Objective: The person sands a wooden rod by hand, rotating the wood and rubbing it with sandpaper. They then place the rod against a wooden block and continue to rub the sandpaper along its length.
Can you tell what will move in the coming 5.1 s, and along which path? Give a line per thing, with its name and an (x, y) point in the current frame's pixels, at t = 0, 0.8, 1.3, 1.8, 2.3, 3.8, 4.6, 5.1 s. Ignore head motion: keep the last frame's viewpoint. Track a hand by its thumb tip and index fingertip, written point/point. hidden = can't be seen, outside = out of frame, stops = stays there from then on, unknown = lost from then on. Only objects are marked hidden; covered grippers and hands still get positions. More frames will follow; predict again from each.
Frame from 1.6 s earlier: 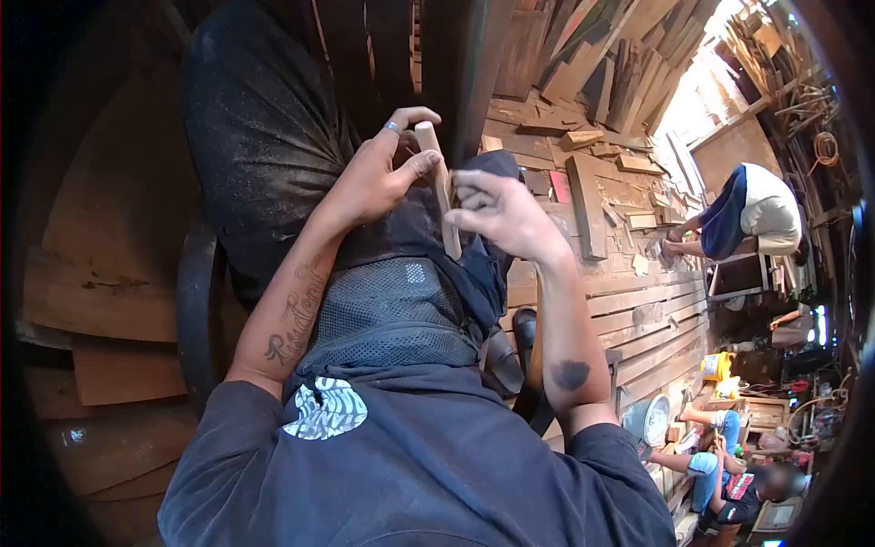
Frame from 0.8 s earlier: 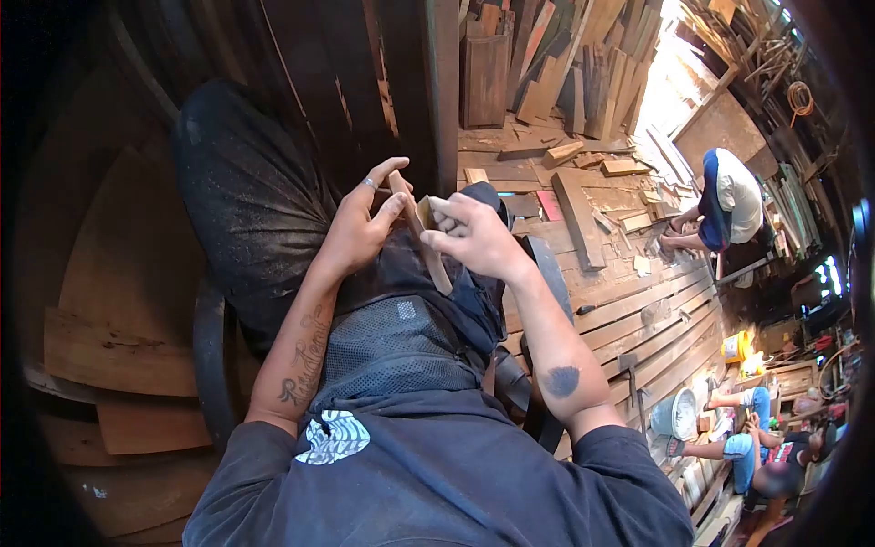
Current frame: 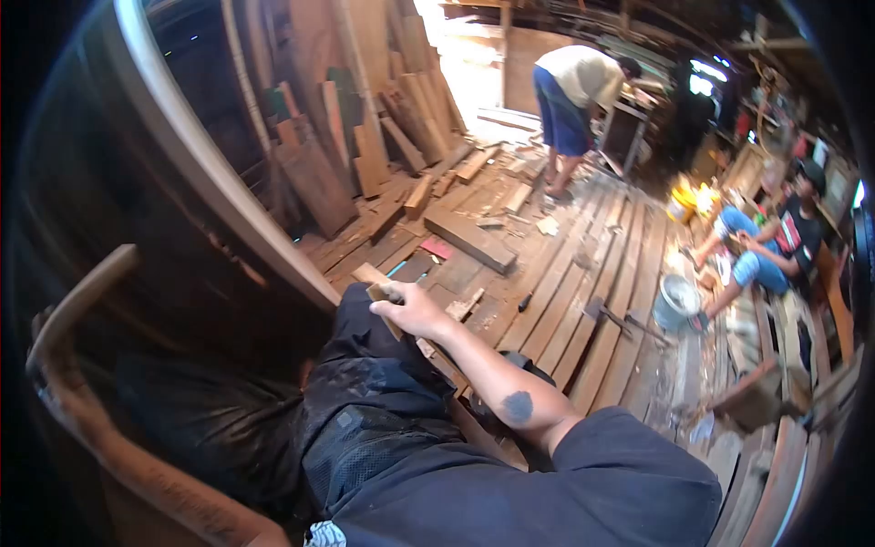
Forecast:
light wooden rod: (71, 304) hidden hidden hidden (157, 411) (218, 332) (222, 335) (215, 329)
folded piece of sandpaper: (388, 293) (424, 242) (480, 223) (506, 231) (529, 241) (208, 392) (215, 305) (204, 343)
right hand: (373, 305)/(374, 291) (420, 245)/(424, 236) (482, 229)/(481, 216) (461, 232)/(455, 226) (335, 307)/(345, 301) (222, 406)/(191, 386) (219, 319)/(199, 287) (222, 363)/(189, 317)

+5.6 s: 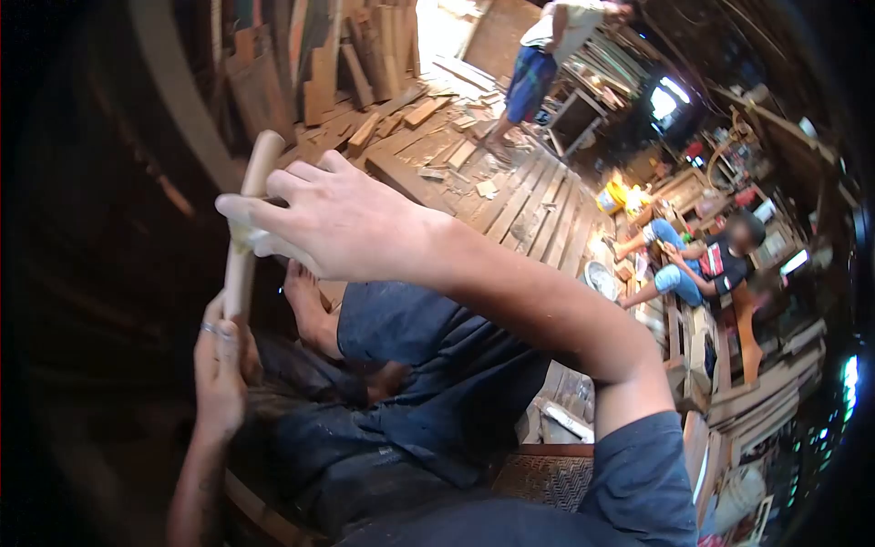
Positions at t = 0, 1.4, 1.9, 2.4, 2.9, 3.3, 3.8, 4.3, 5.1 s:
light wooden rod: (242, 246) (336, 285) (339, 296) (379, 317) (410, 325) (425, 318) (425, 319) (427, 316) (423, 326)
folded piece of sandpaper: (250, 232) (525, 277) (466, 283) (509, 185) (453, 264) (441, 293) (428, 311) (446, 287) (457, 262)
left hand: (224, 315)/(242, 288) (309, 327)/(316, 317) (310, 335)/(319, 325) (357, 356)/(362, 342) (397, 361)/(395, 346) (420, 348)/(414, 324) (408, 347)/(413, 332) (413, 351)/(424, 347) (402, 351)/(422, 354)
right hand: (273, 251)/(235, 193) (515, 288)/(528, 271) (459, 285)/(474, 274) (504, 179)/(511, 175) (460, 273)/(456, 259) (449, 313)/(448, 300) (438, 320)/(432, 312) (443, 302)/(443, 287) (465, 268)/(450, 252)

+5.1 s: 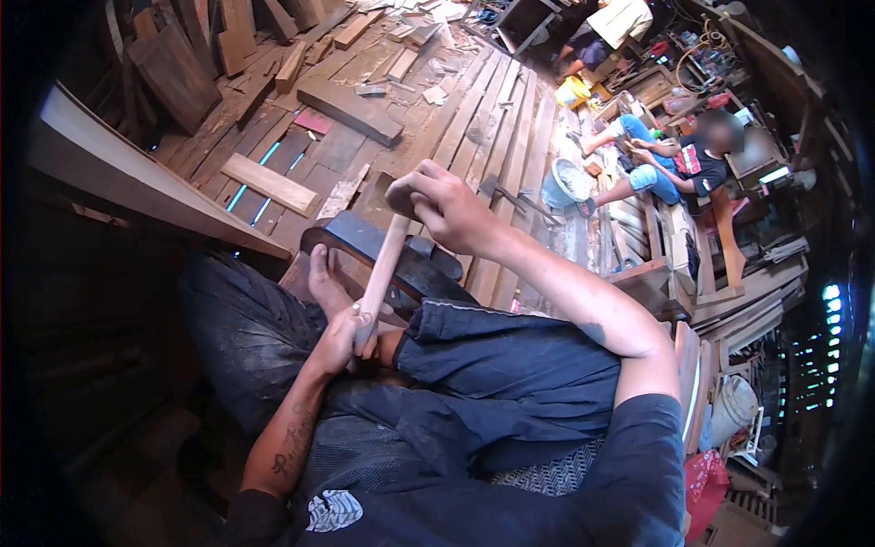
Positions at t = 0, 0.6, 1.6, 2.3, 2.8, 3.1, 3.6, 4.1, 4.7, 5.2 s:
folded piece of sandpaper: (403, 198) (420, 186) (415, 235) (405, 229) (392, 253) (387, 271) (407, 234) (381, 277) (390, 249) (381, 272)
left hand: (362, 313)/(386, 309) (372, 310)/(384, 304) (379, 324)/(385, 320) (380, 331)/(385, 333) (375, 331)/(381, 333) (373, 329)/(381, 330) (372, 331)/(380, 332) (373, 333)/(378, 337) (377, 331)/(383, 338) (378, 334)/(386, 337)
right hand: (414, 203)/(392, 188) (426, 197)/(431, 185) (415, 260)/(398, 225) (421, 248)/(397, 232) (411, 268)/(390, 256) (406, 287)/(396, 282) (412, 244)/(405, 237) (404, 277)/(398, 272) (403, 267)/(401, 261) (397, 282)/(400, 273)

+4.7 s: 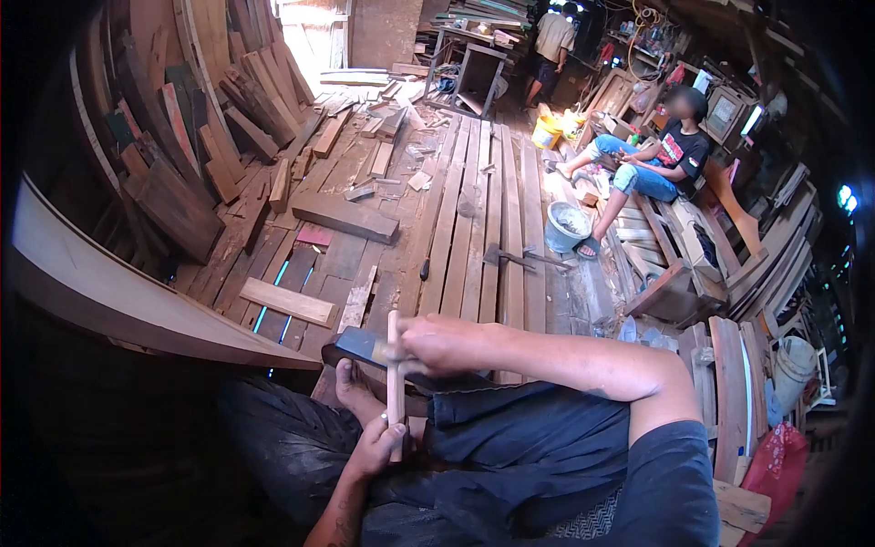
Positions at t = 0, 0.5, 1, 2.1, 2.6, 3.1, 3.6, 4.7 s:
folded piece of sandpaper: (391, 354) (387, 376) (395, 346) (401, 343) (408, 341) (396, 363) (399, 348) (395, 371)
right hand: (405, 368)/(404, 362) (402, 382)/(404, 373) (414, 358)/(416, 347) (423, 351)/(417, 348) (422, 357)/(409, 349) (413, 368)/(405, 363) (411, 361)/(415, 355) (410, 381)/(393, 378)

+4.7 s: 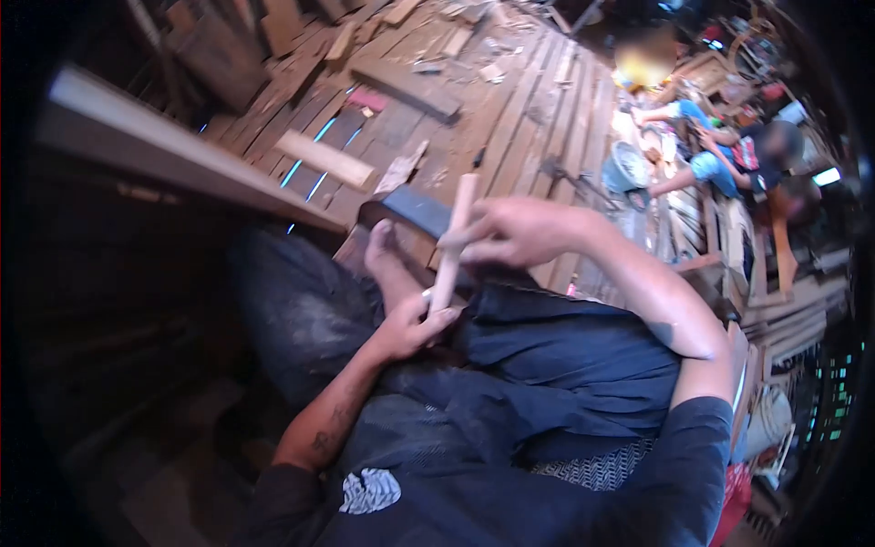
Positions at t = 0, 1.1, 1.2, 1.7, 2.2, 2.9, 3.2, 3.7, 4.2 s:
folded piece of sandpaper: (455, 243) (474, 223) (478, 225) (496, 196) (470, 215) (461, 229) (461, 228) (450, 262) (452, 248)
left hand: (454, 312)/(451, 318) (455, 320)/(452, 311) (454, 319)/(451, 311) (456, 324)/(455, 310) (446, 302)/(449, 296) (451, 311)/(452, 295) (451, 313)/(453, 283) (450, 311)/(448, 276) (447, 312)/(447, 278)
right hand: (471, 259)/(448, 251) (483, 233)/(471, 216) (490, 233)/(474, 217) (504, 209)/(489, 193) (481, 226)/(466, 207) (470, 238)/(464, 218) (462, 242)/(463, 223) (458, 269)/(462, 255) (457, 254)/(459, 246)

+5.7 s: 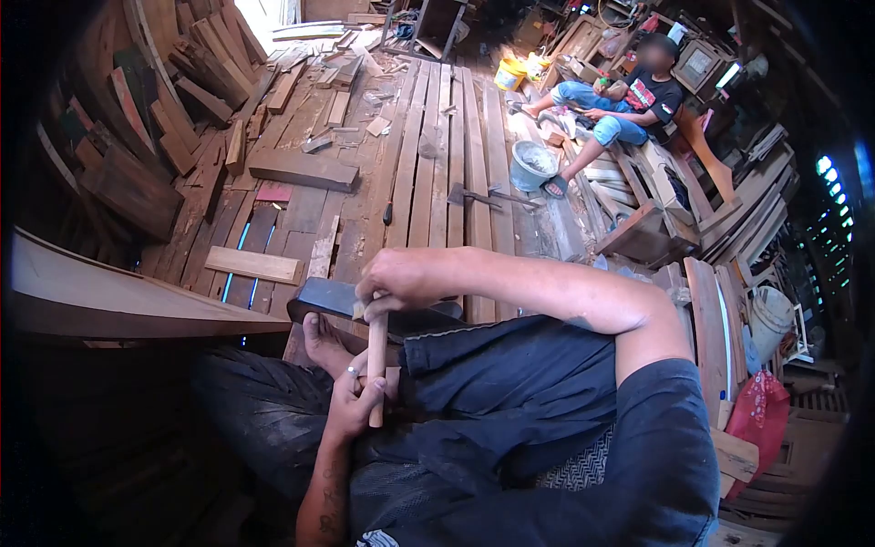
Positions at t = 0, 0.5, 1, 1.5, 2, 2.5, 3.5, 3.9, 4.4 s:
folded piece of sandpaper: (368, 309) (371, 282) (373, 310) (363, 293) (361, 302) (358, 324) (364, 319) (365, 303) (366, 334)
left hand: (381, 380)/(379, 349) (379, 378)/(377, 349) (381, 378)/(376, 347) (383, 379)/(377, 347) (383, 378)/(378, 343) (381, 379)/(377, 346) (376, 377)/(376, 344) (364, 371)/(377, 349) (363, 370)/(376, 348)
right hand: (375, 316)/(380, 307) (376, 296)/(374, 285) (389, 313)/(375, 308) (382, 302)/(369, 295) (379, 306)/(366, 297) (379, 326)/(357, 314) (384, 315)/(356, 315) (392, 293)/(350, 291) (395, 302)/(348, 317)

